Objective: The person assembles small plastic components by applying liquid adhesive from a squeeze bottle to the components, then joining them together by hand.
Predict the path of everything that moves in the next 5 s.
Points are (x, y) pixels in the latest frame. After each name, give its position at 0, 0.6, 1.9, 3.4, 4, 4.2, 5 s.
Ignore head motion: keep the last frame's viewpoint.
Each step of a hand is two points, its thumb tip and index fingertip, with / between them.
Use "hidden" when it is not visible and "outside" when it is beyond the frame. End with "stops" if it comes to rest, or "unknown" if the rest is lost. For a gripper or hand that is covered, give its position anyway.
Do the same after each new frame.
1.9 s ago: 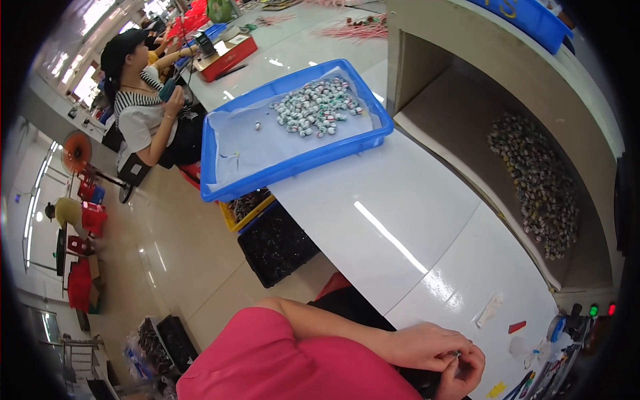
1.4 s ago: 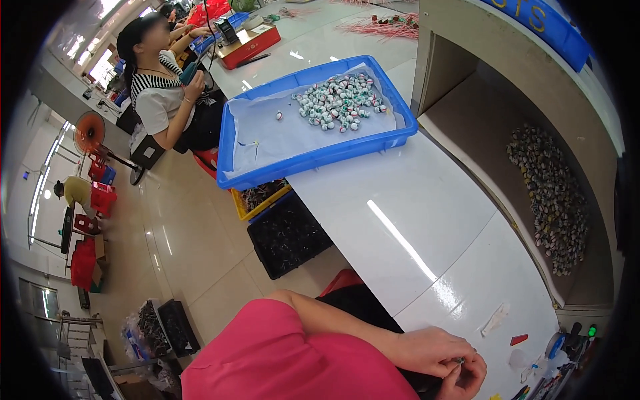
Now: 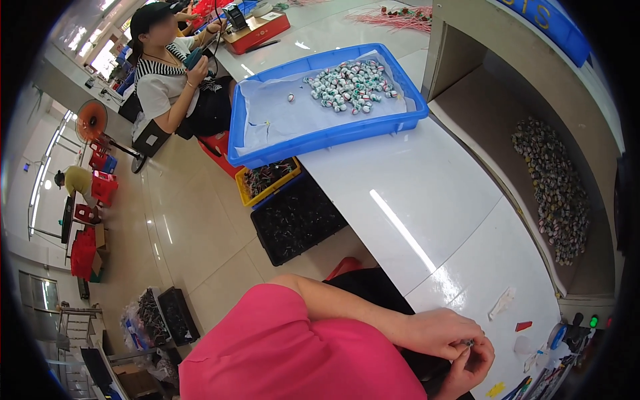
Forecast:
small white and teal plastic figurine: (470, 344) (477, 323) (471, 315) (476, 328) (470, 327) (467, 327) (479, 342)
left hand: (459, 350)/(475, 344) (464, 327)/(480, 315) (460, 323)/(477, 308) (466, 336)/(475, 321) (460, 335)/(469, 325) (459, 335)/(466, 325) (474, 346)/(474, 338)
right hand: (463, 348)/(477, 342) (469, 334)/(482, 329) (467, 329)/(476, 323) (545, 349)/(552, 355) (544, 348)/(548, 353) (543, 348)/(547, 353) (523, 363)/(537, 360)

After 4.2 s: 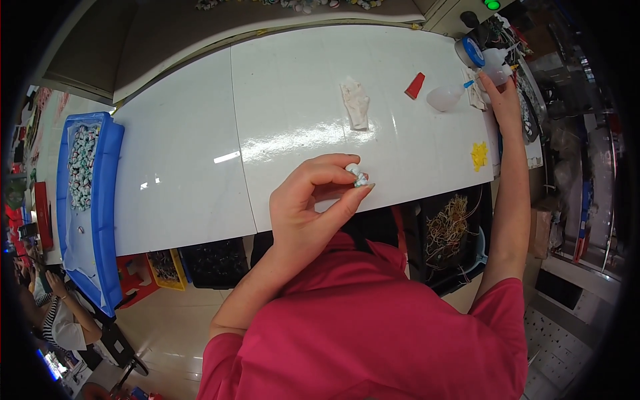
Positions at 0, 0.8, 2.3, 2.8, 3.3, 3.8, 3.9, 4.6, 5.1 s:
small white and teal plastic figurine: (357, 175) (392, 169) (316, 191) (294, 194) (272, 196) (308, 185) (310, 182) (388, 163) (384, 163)
squeeze bottle with blue nozzle: (445, 97) (445, 97) (451, 196) (384, 198) (362, 192) (394, 182) (409, 175) (465, 59) (447, 57)
squeeze bottle with yellow nozzle: (496, 74) hidden (482, 73) stops
left hand: (361, 191)/(352, 177) (394, 179)/(381, 173) (320, 206)/(307, 194) unknown
right hand: (481, 75)/(490, 75) (481, 109)/(491, 91) (427, 215)/(443, 172) (371, 239)/(381, 183) (351, 229)/(352, 179) (384, 216)/(387, 170) (397, 209)/(400, 162) (464, 63)/(471, 56) (489, 92)/(493, 86)

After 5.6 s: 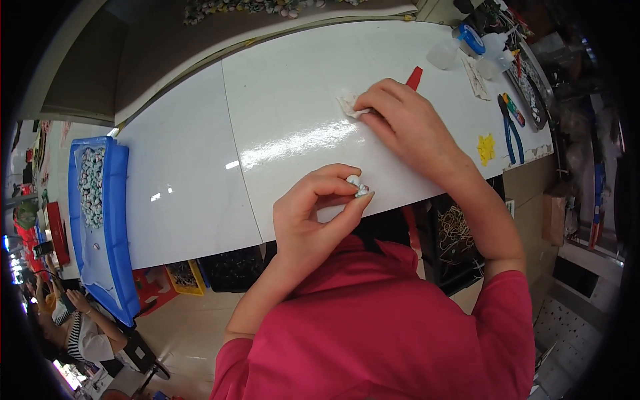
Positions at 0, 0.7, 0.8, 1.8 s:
small white and teal plastic figurine: (357, 186) (348, 187) (352, 189) (337, 192)
crumpled white tissue: (352, 104) (386, 134) (387, 130) (370, 136)
squeeze bottle with yellow nozzle: (489, 67) (489, 67) (489, 67) (503, 119)
left hand: (361, 199)/(351, 188) (360, 194)/(350, 188) (359, 197)/(348, 190) (343, 204)/(328, 197)
right hand: (373, 119)/(366, 103) (421, 145)/(413, 123) (431, 140)/(425, 118) (467, 123)/(482, 90)

